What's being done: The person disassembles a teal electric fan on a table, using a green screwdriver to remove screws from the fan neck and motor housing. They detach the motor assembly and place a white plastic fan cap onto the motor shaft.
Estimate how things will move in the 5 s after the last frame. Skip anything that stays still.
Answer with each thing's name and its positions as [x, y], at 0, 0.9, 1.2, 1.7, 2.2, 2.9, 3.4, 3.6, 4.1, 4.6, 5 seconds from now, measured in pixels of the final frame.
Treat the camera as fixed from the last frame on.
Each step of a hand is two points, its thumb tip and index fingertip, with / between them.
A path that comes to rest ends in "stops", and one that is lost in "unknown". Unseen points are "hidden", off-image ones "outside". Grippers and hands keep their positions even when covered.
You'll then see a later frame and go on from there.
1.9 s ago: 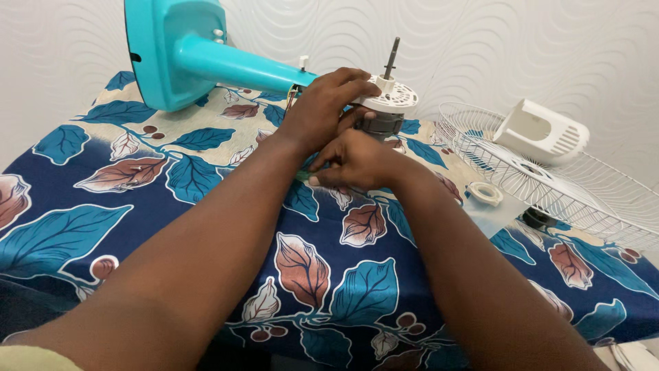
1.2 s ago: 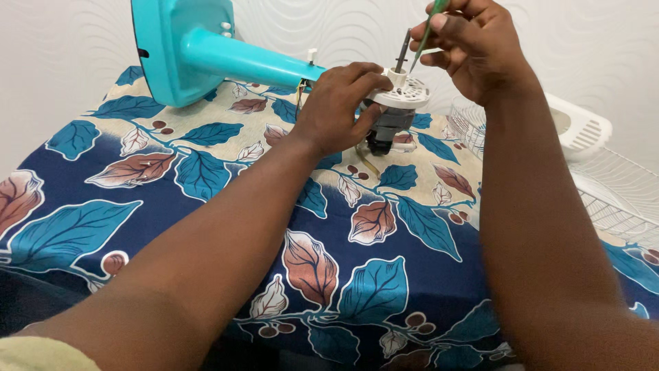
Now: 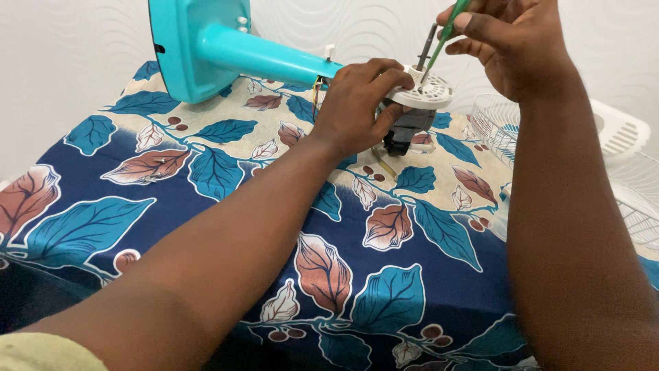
right hand: [460, 22]/[464, 7] [455, 17]/[467, 9] [460, 7]/[459, 8] [444, 8]/[458, 15] [462, 8]/[465, 15] [453, 3]/[456, 13] [451, 9]/[447, 13] [441, 20]/[446, 12] [455, 9]/[450, 7] [436, 10]/[444, 20] [442, 15]/[444, 19]

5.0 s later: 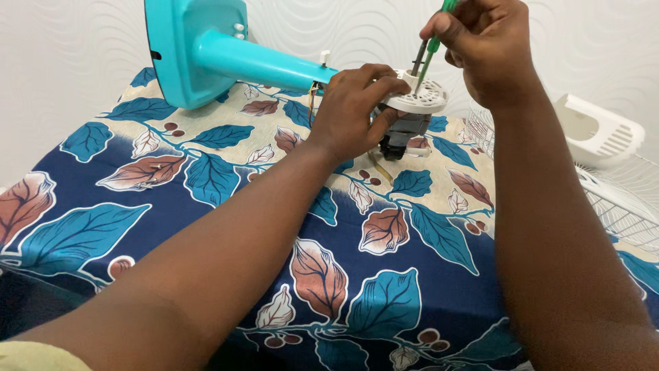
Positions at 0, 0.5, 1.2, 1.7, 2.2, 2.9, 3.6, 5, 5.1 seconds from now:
green screwdriver: [433, 44] [428, 46] [428, 69] [428, 82] [426, 87] hidden hidden [426, 87] [427, 88]
left hand: [394, 113]/[404, 89] [395, 114]/[404, 90] [395, 112]/[388, 67] [396, 112]/[381, 66] [387, 126]/[380, 78] [182, 163]/[174, 152] [166, 162]/[169, 148] [389, 81]/[392, 67] [390, 84]/[395, 65]
right hand: [433, 23]/[436, 26] [427, 23]/[437, 28] [423, 44]/[416, 46] [421, 60]/[405, 69] [419, 69]/[408, 73] [420, 79]/[408, 83] [418, 77]/[405, 80] [415, 69]/[406, 70] [416, 69]/[406, 70]

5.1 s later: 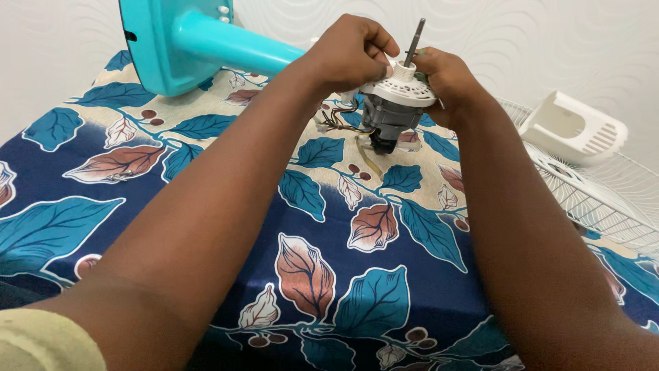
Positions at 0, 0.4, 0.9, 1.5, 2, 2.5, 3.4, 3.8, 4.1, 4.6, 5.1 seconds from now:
green screwdriver: [423, 78] [424, 78] [424, 78] [425, 79] [423, 78] [425, 77] [426, 76] [425, 76] [424, 75] [460, 25] [446, 29]
small metal screw: [389, 60] hidden hidden hidden hidden hidden hidden hidden hidden [388, 35] [407, 35]
left hand: [386, 73]/[391, 54] [381, 62]/[389, 56] [383, 68]/[385, 65] [382, 63]/[380, 61] [383, 65]/[381, 60] [383, 71]/[384, 66] [390, 80]/[392, 60] [386, 65]/[381, 68] [388, 59]/[380, 49] [398, 35]/[398, 29] [408, 34]/[396, 12]
right hand: [413, 58]/[403, 59] [416, 60]/[405, 59] [414, 57]/[404, 60] [414, 58]/[404, 60] [415, 58]/[404, 60] [416, 56]/[405, 58] [414, 56]/[408, 60] [416, 57]/[409, 58] [418, 58]/[412, 57] [441, 10]/[444, 13] [412, 30]/[416, 32]

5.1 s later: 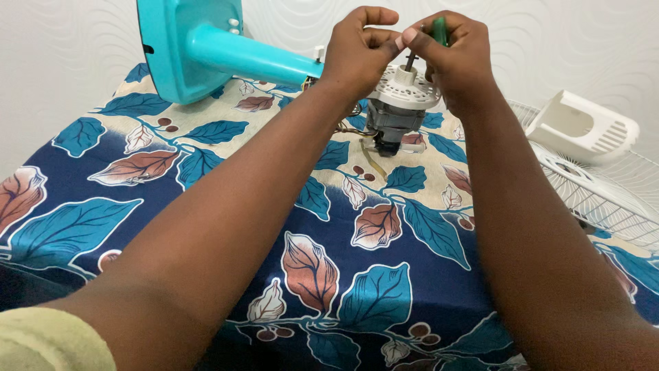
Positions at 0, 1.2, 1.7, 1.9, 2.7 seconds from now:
green screwdriver: [440, 34] [442, 24] [489, 22] [462, 41] [456, 74]
left hand: [404, 40]/[392, 19] [388, 73]/[379, 100] [385, 87]/[386, 101] stops
right hand: [407, 35]/[412, 37] [401, 23]/[406, 20] [452, 11]/[461, 15] [425, 43]/[434, 44] [432, 71]/[435, 70]

